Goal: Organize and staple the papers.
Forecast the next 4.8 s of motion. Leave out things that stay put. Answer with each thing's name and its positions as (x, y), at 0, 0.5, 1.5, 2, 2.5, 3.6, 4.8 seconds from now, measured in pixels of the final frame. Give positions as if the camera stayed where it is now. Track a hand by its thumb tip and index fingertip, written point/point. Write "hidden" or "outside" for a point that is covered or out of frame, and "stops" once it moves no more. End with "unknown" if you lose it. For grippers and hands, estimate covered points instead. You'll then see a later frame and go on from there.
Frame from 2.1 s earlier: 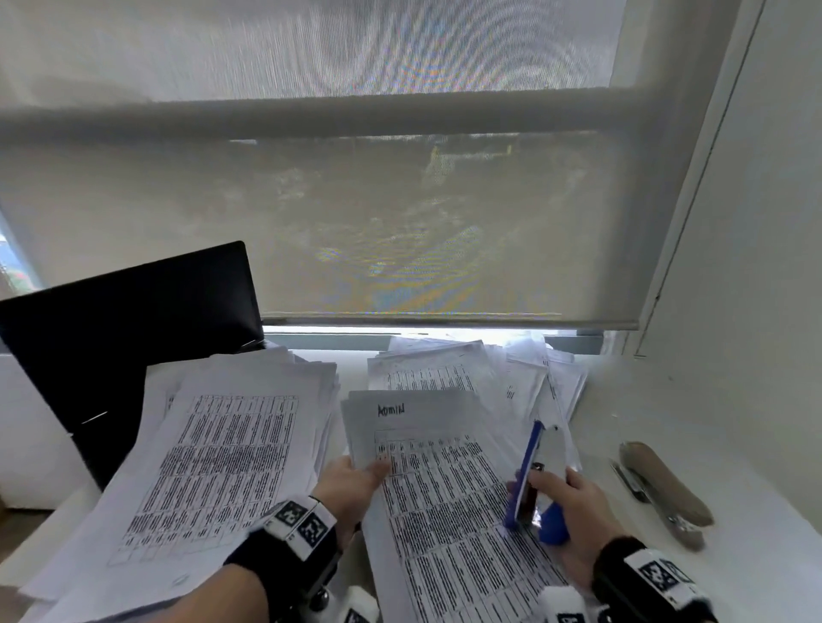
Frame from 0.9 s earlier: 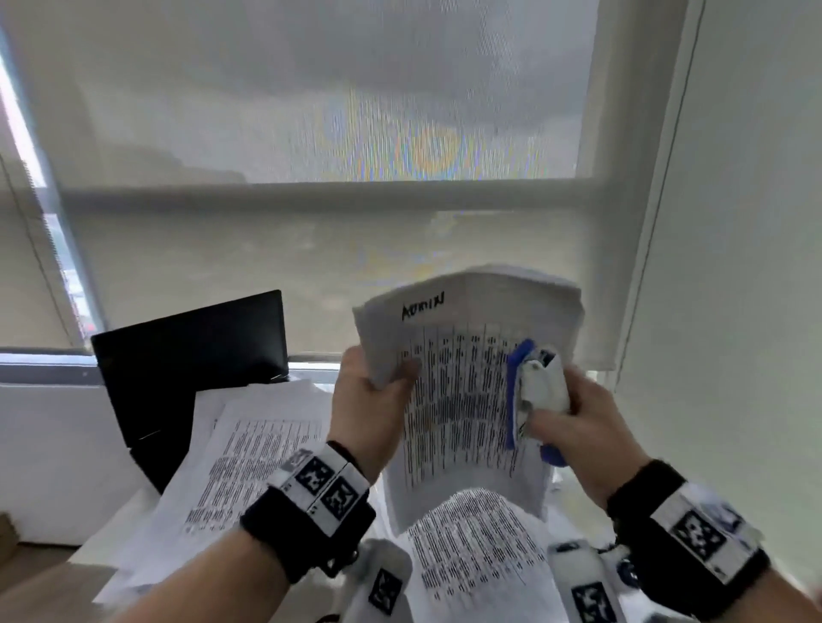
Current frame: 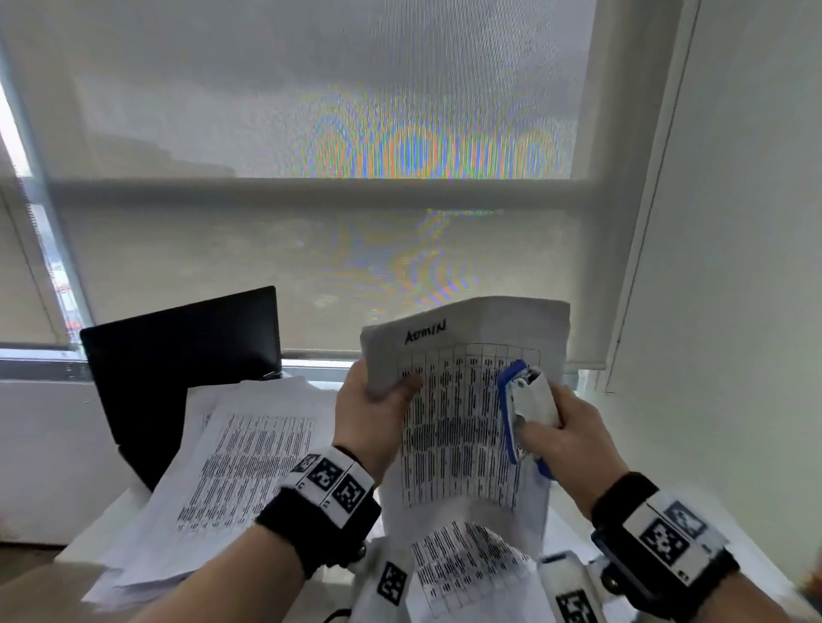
blue and white stapler: (527, 411) (574, 254) (547, 423) (568, 479) (561, 454) hidden (564, 455)
paper set marked ADMIN: (465, 430) (489, 438) (330, 464) (272, 475) (250, 457) (250, 457) hidden
paper set marked IT: (469, 568) (469, 568) (469, 568) (469, 568) (449, 416) (476, 424) (205, 465)
left hand: (420, 375)/(406, 360) (447, 381)/(449, 367) (302, 378)/(286, 374) (281, 404)/(259, 369) (379, 442)/(376, 439) (411, 428)/(406, 427) (387, 504)/(375, 469)
right hand: (517, 428)/(512, 391) (552, 244)/(587, 221) (524, 399)/(538, 416) (552, 462)/(563, 472) (541, 432)/(544, 421) (510, 395)/(511, 395) (565, 454)/(588, 449)

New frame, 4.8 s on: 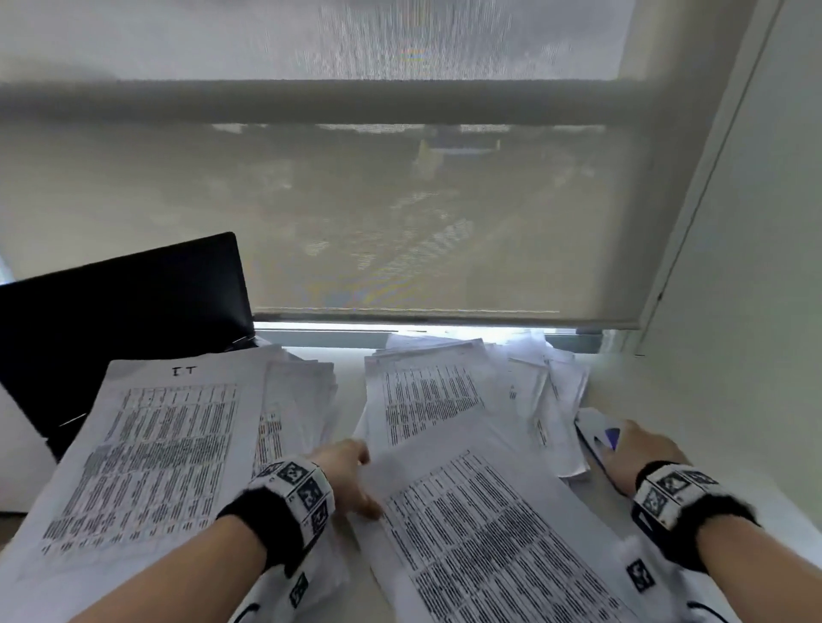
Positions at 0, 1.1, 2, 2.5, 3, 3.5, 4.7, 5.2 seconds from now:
blue and white stapler: (598, 439) (544, 504) (502, 586) (508, 604) (516, 585) (538, 603) (609, 464) (609, 464)
beige metal stapler: hidden (678, 481) (678, 481) (678, 481) (678, 481) (678, 481) hidden (674, 424)
unlabeled printed paper set: (495, 540) (524, 610) outside outside outside outside outside outside
left hand: (383, 508)/(367, 460) (457, 513)/(448, 468) outside/(449, 498) outside/(449, 498) outside/(448, 501) outside/(448, 500) outside/(448, 519) outside/(450, 515)
right hand: (602, 441)/(627, 433) (540, 496)/(545, 474) (483, 559)/(491, 567) (490, 574)/(492, 575) (501, 543)/(492, 550) (512, 563)/(504, 570) (626, 415)/(631, 407) (670, 430)/(675, 411)

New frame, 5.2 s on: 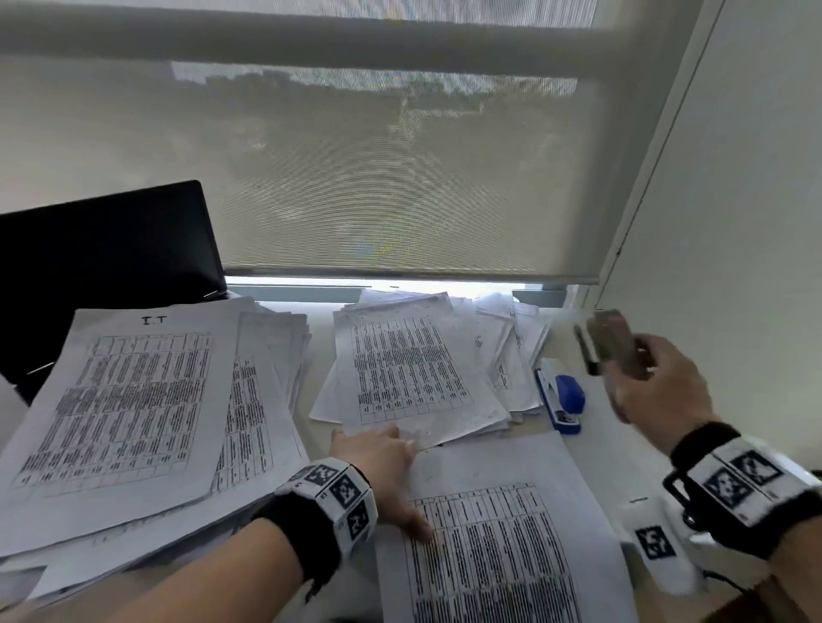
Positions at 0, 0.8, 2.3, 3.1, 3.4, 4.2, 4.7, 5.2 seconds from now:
beige metal stapler: (611, 353) (455, 481) (506, 478) (493, 469) (482, 434) (525, 467) (518, 447) (525, 458)
unlabeled printed paper set: (495, 552) (467, 565) (486, 567) (481, 558) (469, 548) (495, 562) (487, 563) (493, 571)
left hand: (438, 537)/(415, 445) (434, 536)/(416, 437) (433, 538)/(440, 441) (431, 543)/(461, 457) (431, 541)/(459, 456) (470, 521)/(480, 445) stops
right hand: (609, 361)/(615, 345) (438, 477)/(446, 467) (495, 474)/(499, 461) (484, 466)/(492, 450) (474, 430)/(481, 426) (516, 463)/(521, 448) (513, 442)/(518, 430) (522, 457)/(528, 452)

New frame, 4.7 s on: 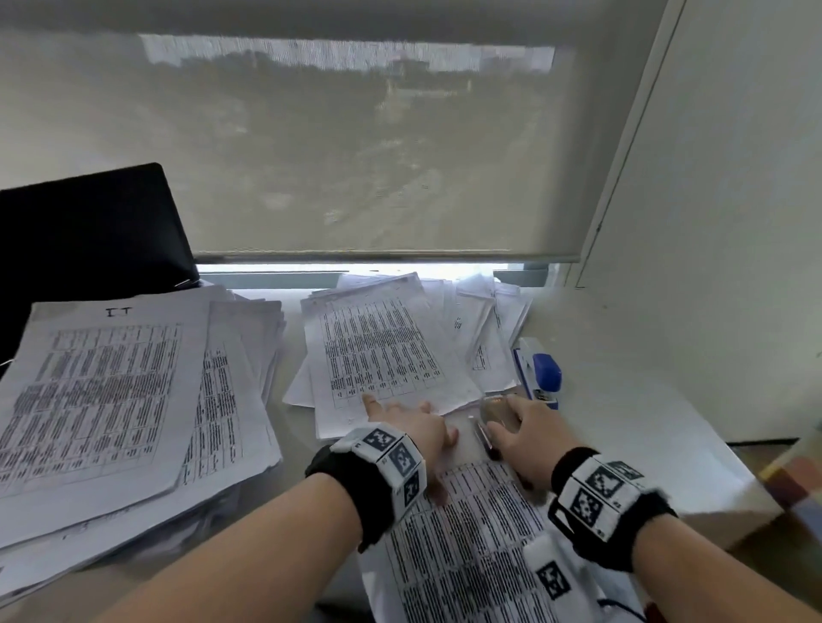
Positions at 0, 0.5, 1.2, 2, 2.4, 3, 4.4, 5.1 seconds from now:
blue and white stapler: (538, 372) (538, 372) (538, 372) (538, 372) (538, 372) (538, 372) (530, 349) (595, 331)
beige metal stapler: (495, 426) (502, 437) (591, 483) (684, 532) (737, 561) (598, 374) (635, 390) (635, 390)
unlabeled printed paper set: (462, 542) (469, 550) (488, 566) (502, 607) (501, 569) (490, 532) (428, 462) (454, 377)
left hand: (442, 502)/(451, 426) (443, 503)/(453, 426) (436, 505)/(443, 446) (511, 569)/(491, 473) (494, 550)/(501, 453) (474, 490)/(469, 465) (367, 403)/(359, 399) (369, 302)/(357, 289)
right hand: (488, 422)/(495, 410) (497, 436)/(505, 431) (592, 459)/(589, 448) unknown

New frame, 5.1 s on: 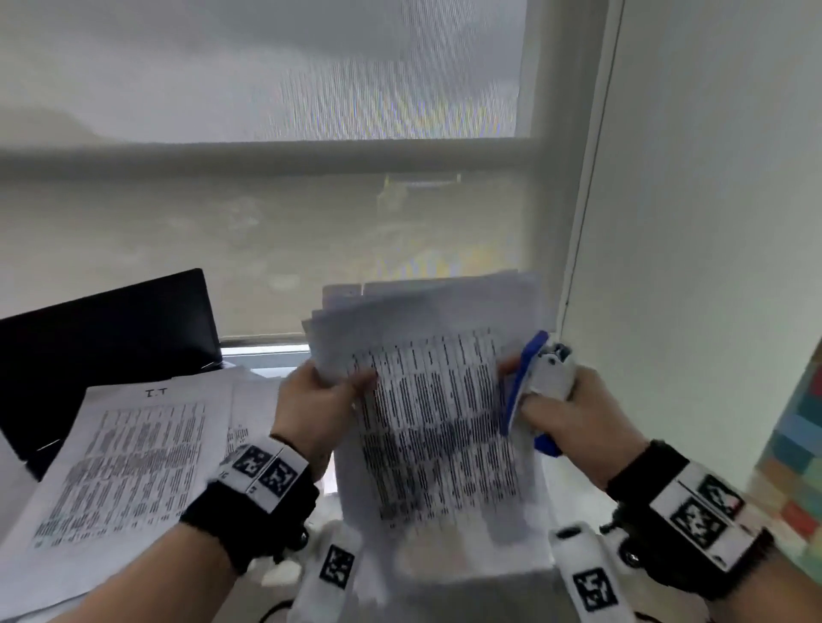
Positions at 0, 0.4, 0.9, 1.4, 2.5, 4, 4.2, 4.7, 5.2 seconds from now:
blue and white stapler: (539, 389) (561, 380) (545, 419) (576, 394) (572, 400) (541, 413) (554, 381) (501, 266) (515, 206)
unlabeled printed paper set: (437, 430) (467, 403) (476, 398) (487, 394) (478, 398) (461, 415) (455, 418) (475, 421) (478, 419)
left hand: (370, 374)/(361, 365) (403, 337)/(392, 334) (428, 362)/(407, 351) (424, 345)/(392, 330) (415, 380)/(405, 355) (395, 397)/(390, 373) (392, 396)/(395, 373) (415, 397)/(422, 372) (417, 392)/(426, 366)
right hand: (525, 407)/(500, 385) (532, 407)/(533, 394) (531, 449)/(542, 432) (539, 422)/(543, 401) (535, 422)/(537, 407) (521, 439)/(531, 432) (526, 402)/(534, 394) (474, 239)/(480, 262) (490, 167)/(496, 204)

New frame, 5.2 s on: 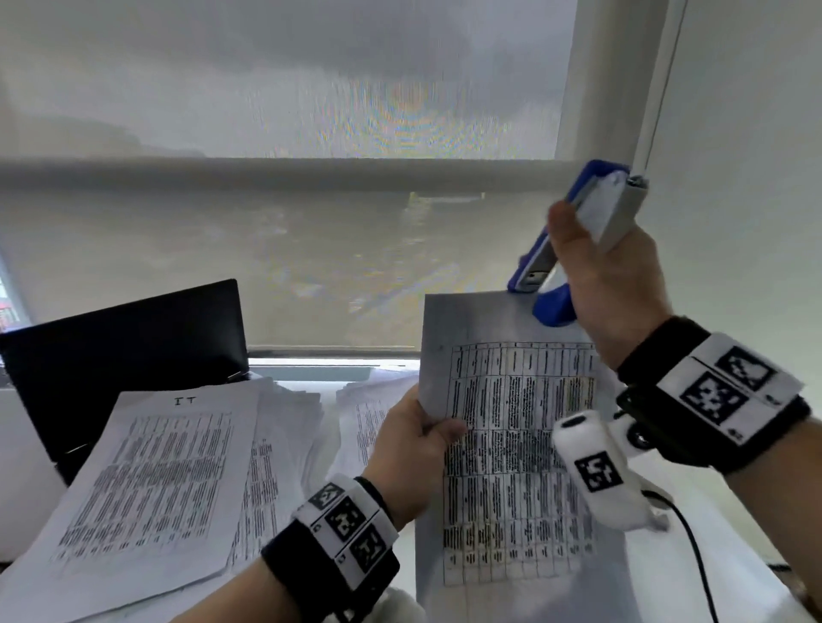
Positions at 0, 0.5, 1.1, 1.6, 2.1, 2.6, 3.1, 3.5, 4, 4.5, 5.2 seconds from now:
blue and white stapler: (578, 238) (602, 223) (520, 260) (567, 369) (537, 473) (541, 461) stops
beige metal stapler: hidden (647, 508) (647, 508) (647, 508) (647, 508) (636, 517) (624, 527) (615, 535) (449, 558) (364, 491) (388, 484)
unlabeled printed paper set: (516, 456) (497, 456) (543, 477) (369, 453) (214, 482) (194, 475) stops
unlabeled printed paper set: (372, 421) (372, 421) (372, 421) (372, 421) (372, 421) (396, 387) (406, 425) (405, 586) outside (367, 554) (369, 578)
left hand: (455, 425)/(466, 397) (436, 428)/(449, 400) (460, 441)/(477, 414) (307, 421)/(309, 424) (291, 422)/(270, 381) (394, 520)/(401, 491) (403, 513)/(410, 518) outside/(440, 560) outside/(400, 525) (413, 600)/(375, 504) (423, 588)/(378, 529)
right hand: (554, 196)/(556, 234) (576, 182)/(591, 194) (482, 222)/(501, 272) (542, 336)/(550, 360) (524, 456)/(526, 462) (543, 420)/(542, 421) (613, 478)/(614, 469) (604, 479)/(615, 478) (459, 539)/(454, 506) (390, 499)/(405, 502) (422, 476)/(432, 464)

